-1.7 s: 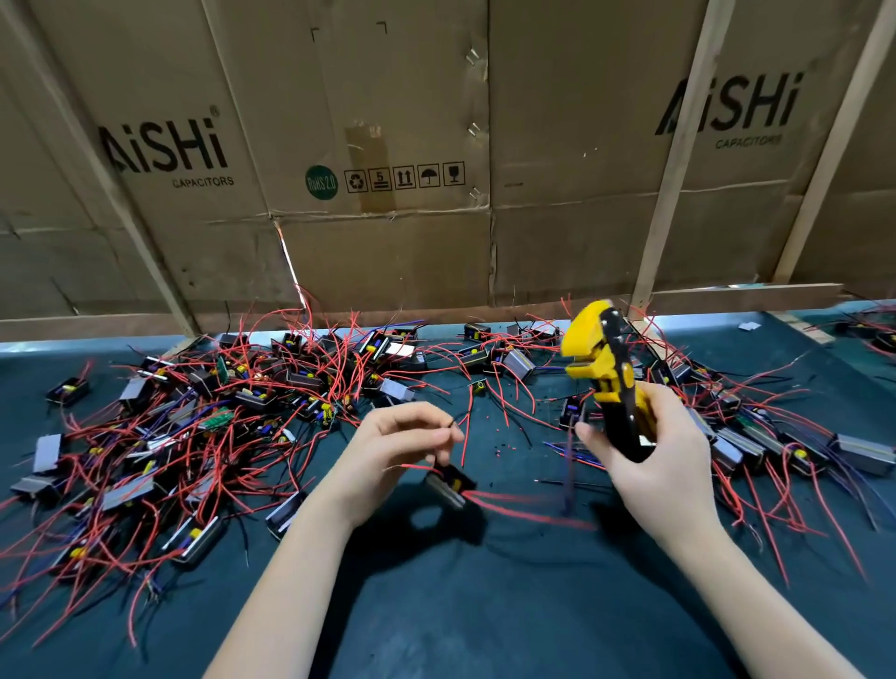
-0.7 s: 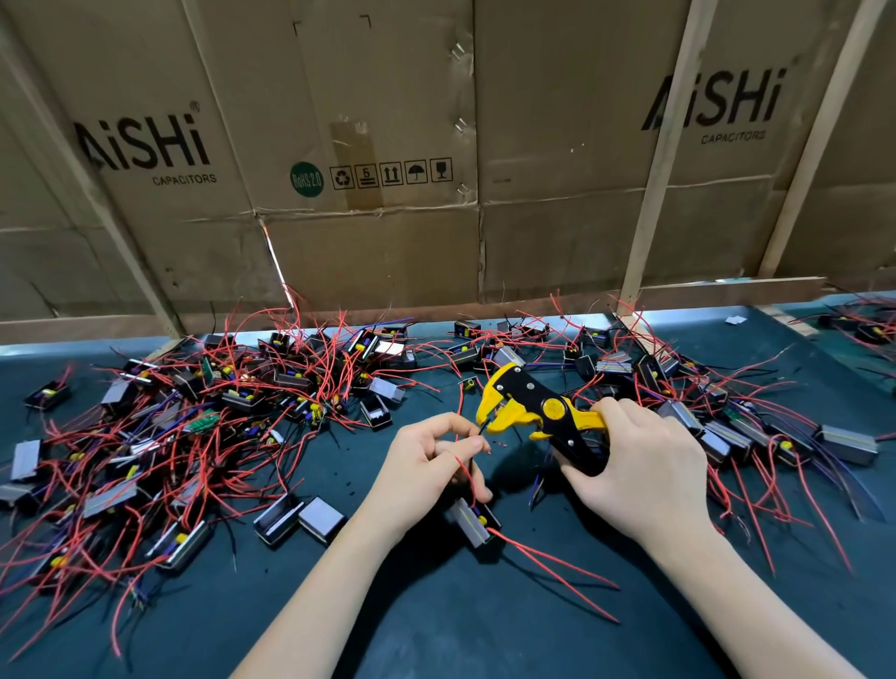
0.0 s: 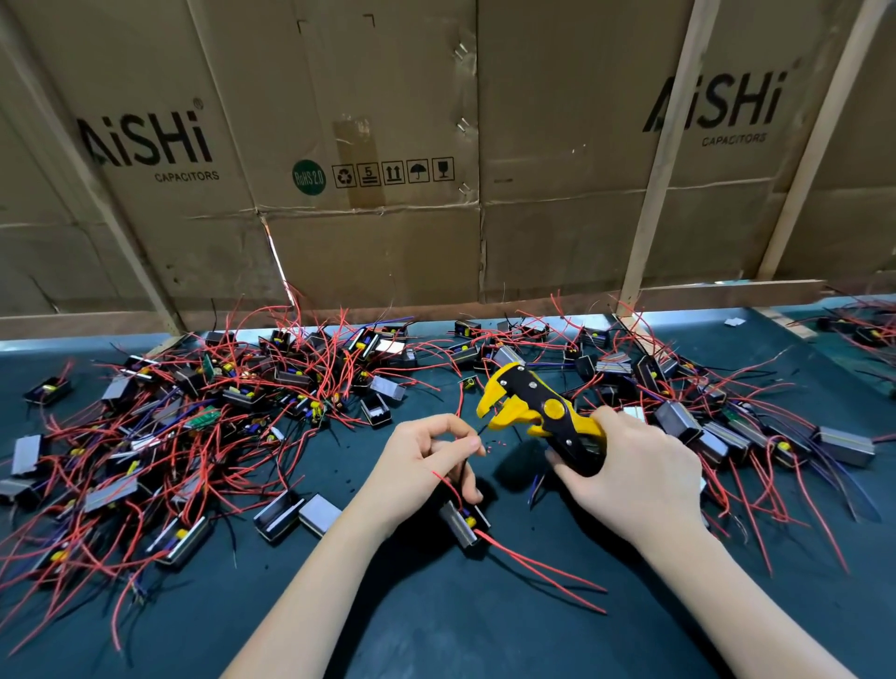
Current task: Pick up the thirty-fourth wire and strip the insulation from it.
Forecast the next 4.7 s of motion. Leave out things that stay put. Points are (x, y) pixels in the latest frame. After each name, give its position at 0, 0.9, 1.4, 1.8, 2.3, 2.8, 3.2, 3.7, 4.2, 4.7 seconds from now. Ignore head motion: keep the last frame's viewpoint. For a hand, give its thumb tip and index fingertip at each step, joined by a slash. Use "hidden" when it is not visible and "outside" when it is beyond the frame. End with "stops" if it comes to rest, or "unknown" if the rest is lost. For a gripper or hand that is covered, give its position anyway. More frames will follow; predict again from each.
yellow and black wire stripper: (552, 410) (570, 394) (554, 407) (545, 415) (545, 417) (547, 412) (541, 414) (543, 416) (542, 418) (568, 394)
black module with red wires: (463, 524) (472, 510) (442, 499) (441, 498) (439, 501) (437, 506) (434, 510) (438, 509) (437, 511) (441, 505)
left hand: (475, 441)/(480, 457) (474, 468)/(479, 463) (480, 445)/(483, 460) (476, 442)/(480, 460) (471, 442)/(476, 460) (471, 441)/(476, 461) (472, 442)/(477, 462) (470, 440)/(478, 457) (474, 441)/(480, 458) (483, 480)/(467, 460)
right hand: (554, 458)/(599, 445) (563, 435)/(605, 409) (561, 448)/(604, 420) (557, 460)/(593, 427) (554, 460)/(591, 431) (564, 471)/(607, 460) (552, 457)/(593, 422) (555, 464)/(594, 437) (557, 469)/(595, 449) (560, 428)/(603, 406)

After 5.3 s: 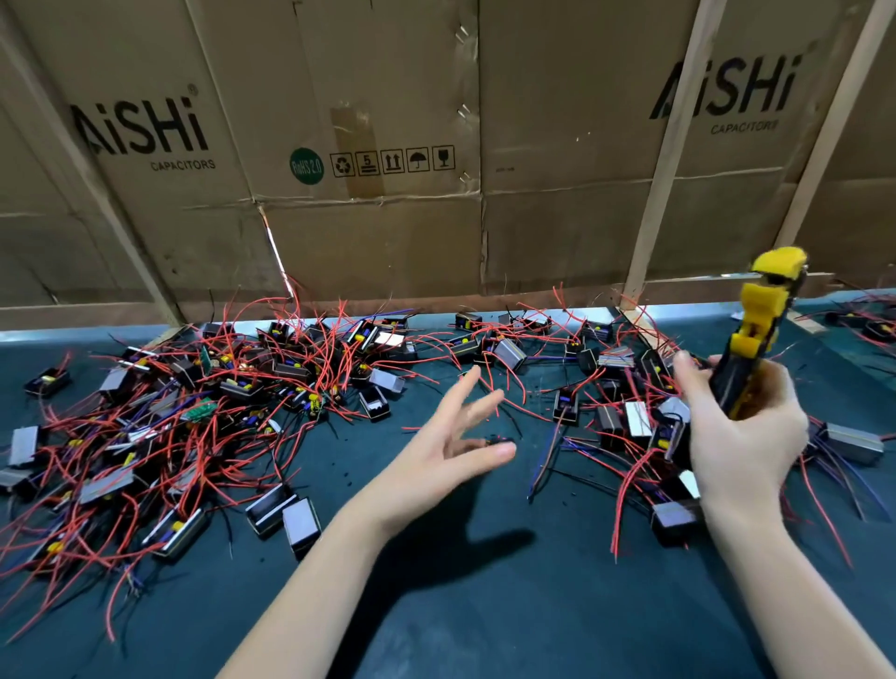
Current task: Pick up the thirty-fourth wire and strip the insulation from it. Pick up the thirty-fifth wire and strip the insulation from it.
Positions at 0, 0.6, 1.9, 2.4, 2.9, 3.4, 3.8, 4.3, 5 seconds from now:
yellow and black wire stripper: (746, 343) (561, 400) (568, 396) (569, 395) (567, 393) (567, 394) (568, 393) (557, 401) (558, 398)
black module with red wires: hidden hidden hidden hidden hidden hidden hidden (442, 463) (441, 492)
left hand: (501, 448)/(490, 379) (280, 410)/(284, 402) (365, 412)/(344, 367) (356, 409)/(351, 381) (244, 429)/(237, 405) (248, 408)/(228, 385) (259, 409)/(240, 406) (446, 486)/(444, 397) (487, 465)/(484, 432)
right hand: (691, 351)/(707, 376) (534, 439)/(552, 451) (533, 429)/(534, 456) (537, 433)/(533, 446) (540, 441)/(533, 445) (540, 442)/(534, 444) (539, 442)/(533, 444) (538, 466)/(517, 429) (534, 446)/(560, 439)

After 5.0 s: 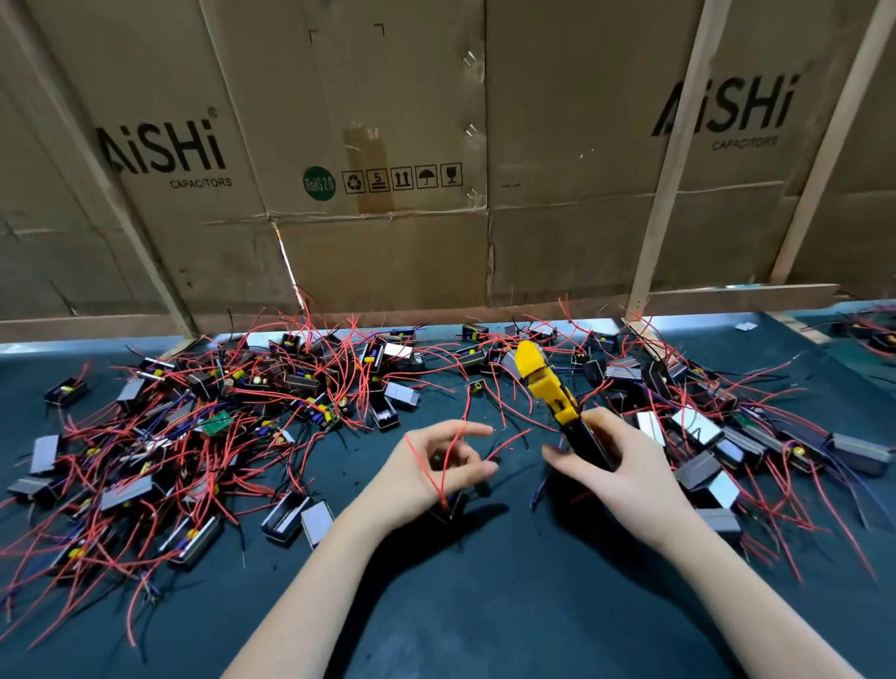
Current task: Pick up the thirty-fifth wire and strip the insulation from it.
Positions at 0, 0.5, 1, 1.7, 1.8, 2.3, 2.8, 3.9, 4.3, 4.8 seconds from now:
yellow and black wire stripper: (564, 409) (571, 405) (556, 416) (547, 424) (547, 424) (552, 423) (566, 413) (551, 423) (552, 426) (559, 421)
black module with red wires: (449, 501) (446, 513) (436, 520) (427, 530) (427, 530) (425, 531) (434, 533) (432, 540) stops
left hand: (495, 475)/(492, 442) (461, 435)/(462, 427) (480, 434)/(489, 454) (467, 455)/(476, 468) (467, 455)/(477, 468) (474, 453)/(482, 471) (475, 437)/(487, 464) (471, 442)/(488, 478) (473, 443)/(489, 480) (492, 449)/(489, 483)
right hand: (541, 455)/(567, 449) (556, 448)/(594, 433) (555, 461)/(603, 434) (554, 473)/(598, 453) (554, 472)/(595, 454) (566, 485)/(609, 476) (563, 455)/(614, 435) (555, 470)/(600, 452) (553, 469)/(596, 459) (550, 462)/(599, 445)

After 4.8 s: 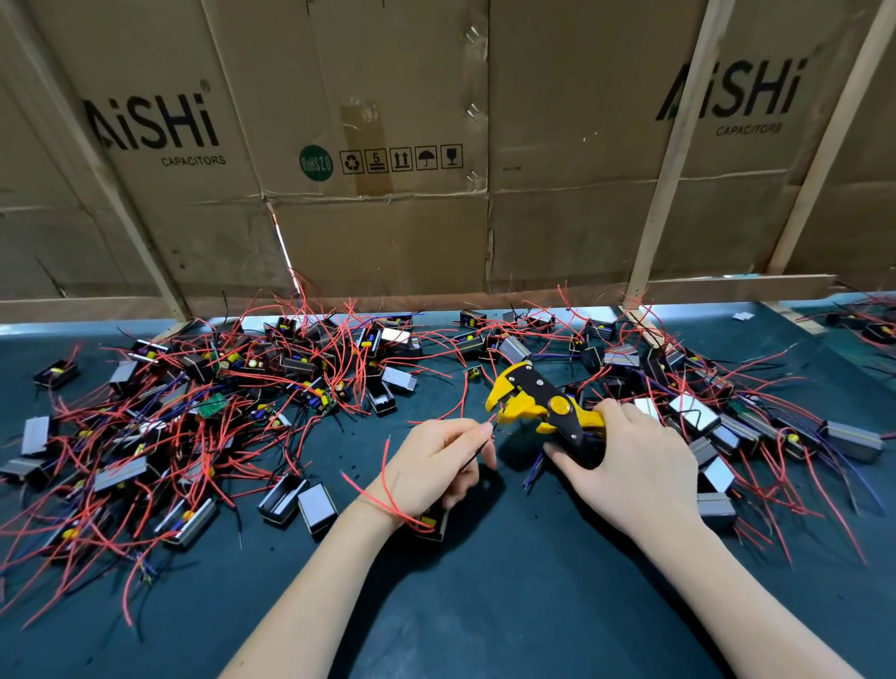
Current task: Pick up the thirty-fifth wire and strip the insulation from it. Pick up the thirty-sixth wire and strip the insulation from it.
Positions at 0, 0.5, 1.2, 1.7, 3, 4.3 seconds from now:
yellow and black wire stripper: (557, 406) (575, 390) (556, 396) (660, 355) (556, 397) (551, 400)
black module with red wires: (431, 524) (436, 492) (390, 545) (525, 431) (627, 390) (627, 390)
left hand: (490, 433)/(487, 467) (475, 455)/(471, 486) (442, 517)/(448, 545) (500, 429)/(517, 411) (245, 435)/(253, 402) (295, 397)/(282, 374)
right hand: (547, 446)/(597, 430) (565, 425)/(608, 412) (552, 428)/(605, 445) (612, 376)/(629, 393) (534, 442)/(528, 450) (532, 449)/(525, 451)

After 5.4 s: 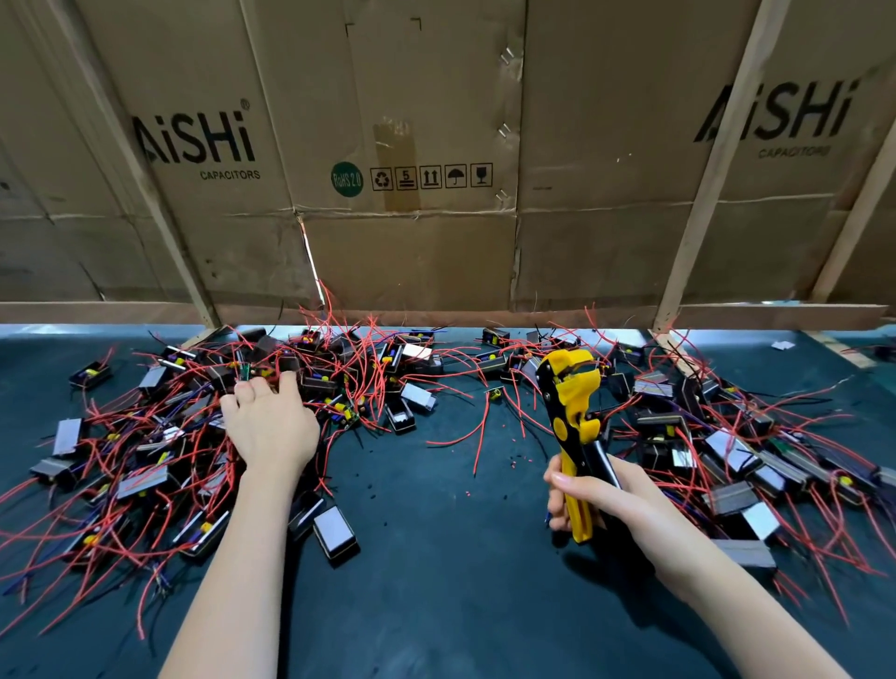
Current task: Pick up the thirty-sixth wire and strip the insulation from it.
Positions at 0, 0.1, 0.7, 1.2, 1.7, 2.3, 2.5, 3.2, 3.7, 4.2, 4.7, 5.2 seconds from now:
yellow and black wire stripper: (574, 430) (574, 431) (574, 431) (576, 432) (583, 431) (622, 415) (621, 415) (595, 436) (585, 437) (583, 440) (581, 446) (551, 441)
black module with red wires: hidden hidden (290, 392) (286, 381) (435, 452) (464, 490) (453, 500) (463, 516) (472, 528) (467, 528) (463, 528) (456, 525)
left hand: (294, 405)/(277, 377) (295, 406)/(278, 387) (301, 398)/(288, 381) (304, 360)/(305, 347) (450, 423)/(465, 410) (467, 497)/(496, 480) (492, 530)/(505, 526) (496, 461)/(490, 471) (501, 464)/(509, 470) (499, 464)/(503, 476) (497, 465)/(502, 483) (496, 423)/(490, 463)
right hand: (554, 483)/(545, 483) (552, 482)/(546, 485) (555, 486)/(545, 484) (555, 485)/(546, 483) (563, 479)/(555, 480) (578, 453)/(591, 458) (584, 452)/(597, 457) (603, 489)/(640, 461) (591, 487)/(634, 464) (587, 494)/(629, 478) (575, 482)/(621, 477) (551, 497)/(589, 441)

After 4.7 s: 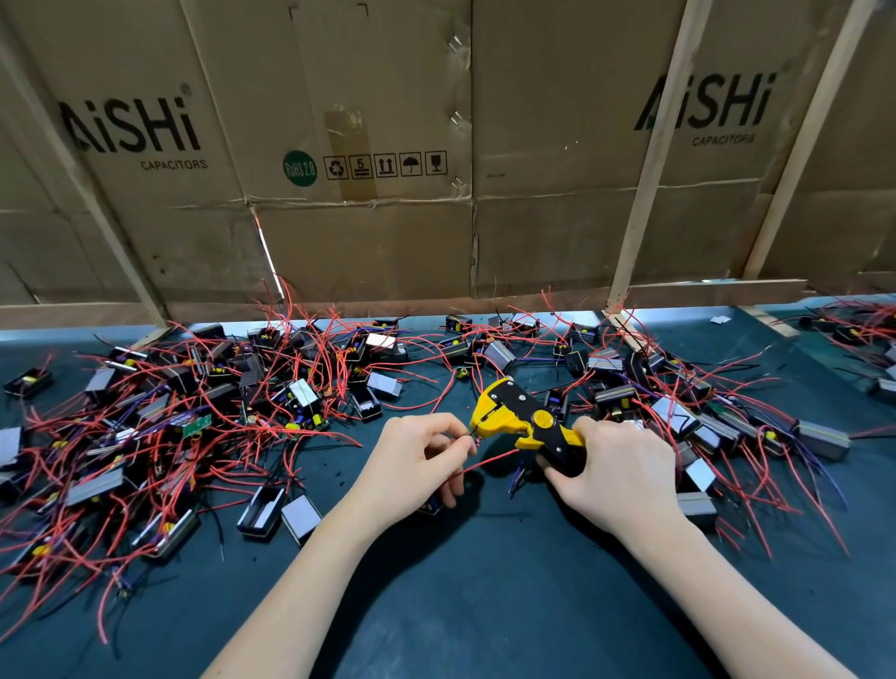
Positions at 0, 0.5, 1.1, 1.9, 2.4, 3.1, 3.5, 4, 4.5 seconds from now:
yellow and black wire stripper: (540, 420) (513, 417) (533, 397) (522, 406) (521, 414) (544, 397) stops
black module with red wires: (431, 504) (424, 502) (415, 498) (423, 509) (418, 515) (412, 511) (417, 515) (413, 519) (413, 532)
left hand: (461, 442)/(467, 459) (459, 402)/(455, 441) (457, 436)/(465, 449) (459, 435)/(463, 461) (459, 442)/(460, 472) (468, 436)/(464, 459) (477, 480)/(473, 479) (489, 479)/(483, 483) (482, 480)/(471, 494)
right hand: (536, 453)/(578, 445) (515, 470)/(548, 414) (551, 445)/(597, 418) (546, 451)/(587, 417) (542, 461)/(589, 448) (554, 437)/(607, 405) stops

